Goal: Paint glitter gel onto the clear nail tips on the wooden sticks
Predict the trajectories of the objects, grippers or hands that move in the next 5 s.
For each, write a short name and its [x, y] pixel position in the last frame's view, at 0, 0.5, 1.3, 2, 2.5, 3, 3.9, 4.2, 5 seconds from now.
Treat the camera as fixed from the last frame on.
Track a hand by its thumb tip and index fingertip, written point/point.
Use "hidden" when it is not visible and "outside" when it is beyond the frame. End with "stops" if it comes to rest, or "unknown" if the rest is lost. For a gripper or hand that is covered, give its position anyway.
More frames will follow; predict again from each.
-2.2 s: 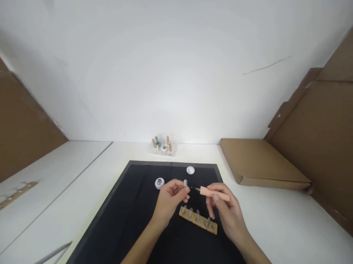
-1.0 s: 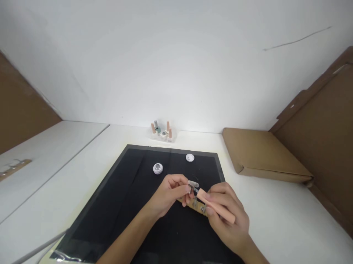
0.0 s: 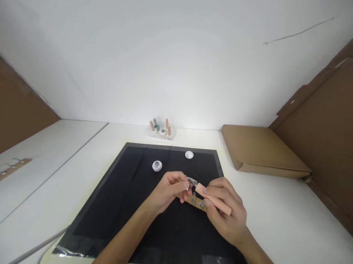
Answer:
peach-handled nail brush: [211, 197] [214, 200] [217, 199] [220, 202] [222, 199] [216, 197] [223, 199] [221, 197] [221, 182]
right hand: [208, 197]/[202, 195] [210, 199]/[205, 198] [212, 197]/[207, 194] [215, 197]/[210, 198] [217, 198]/[214, 195] [212, 197]/[208, 194] [218, 194]/[214, 199] [217, 195]/[214, 195] [212, 186]/[212, 175]

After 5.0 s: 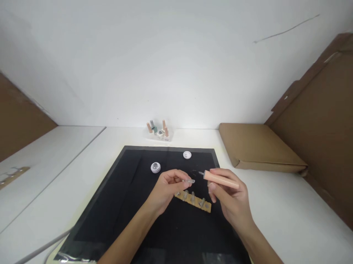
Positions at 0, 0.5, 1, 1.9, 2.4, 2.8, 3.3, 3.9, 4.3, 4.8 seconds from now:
peach-handled nail brush: [217, 179] [216, 187] [212, 186] [218, 186] [215, 183] [213, 186] [215, 185] [210, 190] stops
clear nail tip on small metal stand: [189, 182] [186, 174] [190, 180] [190, 182] [190, 184] [191, 184] [189, 183] stops
left hand: [193, 183]/[188, 182] [192, 183]/[184, 180] [197, 188]/[190, 186] [196, 193]/[187, 188] [196, 194]/[187, 189] [198, 195]/[186, 192] [196, 193]/[185, 190] stops
right hand: [209, 183]/[209, 173] [208, 186]/[207, 183] [203, 187]/[202, 184] [209, 185]/[208, 183] [207, 183]/[205, 180] [205, 185]/[203, 184] [207, 185]/[203, 185] [202, 189]/[199, 192] [201, 190]/[196, 193] [205, 191]/[199, 195]

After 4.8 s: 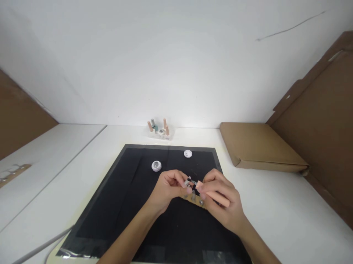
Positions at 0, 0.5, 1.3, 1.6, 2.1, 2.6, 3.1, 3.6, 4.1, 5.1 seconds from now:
peach-handled nail brush: [210, 193] [211, 192] [208, 186] [209, 185] [206, 189] [218, 185] [212, 193] [218, 189] [217, 185] [219, 191]
clear nail tip on small metal stand: [188, 183] [188, 184] [190, 185] [189, 186] [186, 184] [188, 183] [189, 184] [191, 183] [192, 187] [195, 187]
left hand: [194, 193]/[184, 188] [195, 192]/[185, 188] [196, 196]/[186, 191] [196, 194]/[186, 190] [194, 195]/[183, 188] [196, 192]/[187, 185] [196, 191]/[189, 187] [196, 189]/[190, 186] [195, 191]/[192, 189] [194, 188]/[197, 188]
right hand: [205, 191]/[199, 195] [203, 191]/[202, 190] [202, 176]/[201, 186] [202, 178]/[201, 182] [199, 188]/[198, 190] [208, 185]/[205, 184] [206, 194]/[199, 195] [210, 189]/[204, 191] [210, 184]/[202, 186] [211, 190]/[206, 200]

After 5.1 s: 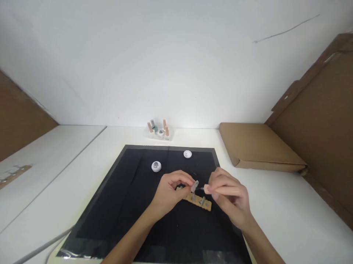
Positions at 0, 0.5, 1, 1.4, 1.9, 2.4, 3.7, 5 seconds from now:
peach-handled nail brush: [218, 190] [218, 183] [219, 182] [218, 180] [217, 181] [215, 181] [214, 180] [202, 183]
clear nail tip on small metal stand: [194, 186] [195, 188] [188, 176] [184, 170] [186, 174] [184, 176] [182, 173] [182, 173]
small white glitter gel jar: [156, 166] [156, 166] [156, 166] [156, 166] [156, 166] [156, 166] [157, 168] [173, 178]
left hand: [193, 188]/[196, 188] [194, 188]/[197, 190] [190, 178]/[188, 178] [186, 174]/[183, 173] [185, 176]/[183, 178] [182, 177]/[182, 161] [160, 170]/[156, 165] [176, 184]/[176, 171]
right hand: [210, 189]/[205, 199] [211, 181]/[205, 190] [213, 179]/[208, 194] [212, 177]/[207, 190] [211, 178]/[209, 192] [209, 179]/[209, 190] [208, 178]/[209, 188] [198, 182]/[192, 184]

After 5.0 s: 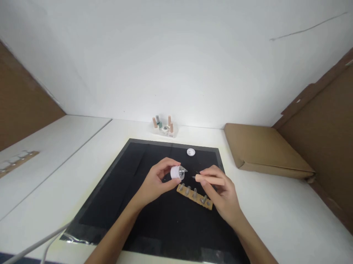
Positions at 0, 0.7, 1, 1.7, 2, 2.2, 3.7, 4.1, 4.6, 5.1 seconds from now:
peach-handled nail brush: [207, 180] [200, 183] [198, 185] [200, 182] [199, 180] [199, 178] [201, 188] [201, 183] [202, 179] [205, 179]
small white glitter gel jar: [177, 173] [179, 175] [180, 176] [181, 177] [182, 179] [183, 180] [183, 182] [183, 181] [183, 181] [181, 178]
left hand: [180, 179]/[181, 167] [180, 182]/[179, 162] [180, 182]/[179, 161] [181, 184]/[181, 163] [182, 187]/[182, 164] [182, 190]/[183, 164] [182, 192]/[184, 165] [181, 190]/[185, 166] [180, 190]/[184, 165] [180, 186]/[183, 162]
right hand: [202, 179]/[197, 181] [197, 185]/[189, 179] [195, 189]/[186, 181] [196, 186]/[189, 188] [198, 183]/[192, 186] [197, 178]/[194, 186] [198, 191]/[191, 191] [199, 187]/[194, 191] [201, 176]/[195, 181] [202, 177]/[198, 181]

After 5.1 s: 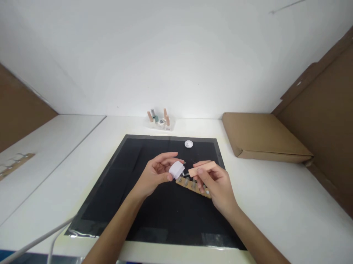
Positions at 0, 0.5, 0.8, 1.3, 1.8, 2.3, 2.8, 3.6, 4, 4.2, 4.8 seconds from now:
peach-handled nail brush: [200, 169] [204, 175] [197, 177] [196, 181] [196, 182] [197, 182] [199, 183] [201, 175] [206, 174] [205, 177] [203, 178]
small white glitter gel jar: [176, 170] [174, 167] [176, 170] [185, 175] [186, 177] [187, 177] [187, 177] [183, 172] stops
left hand: [174, 178]/[178, 155] [172, 174]/[176, 155] [177, 182]/[176, 160] [185, 190]/[184, 166] [186, 192]/[185, 167] [186, 191]/[186, 167] [187, 191]/[186, 166] [184, 182]/[183, 161] [180, 177]/[182, 161] stops
right hand: [197, 168]/[194, 172] [200, 175]/[198, 182] [189, 172]/[197, 181] [189, 178]/[197, 183] [190, 180]/[196, 184] [188, 178]/[193, 184] [188, 177]/[194, 183] [194, 170]/[197, 173] [202, 175]/[200, 177] [199, 177]/[198, 176] [197, 179]/[195, 178]

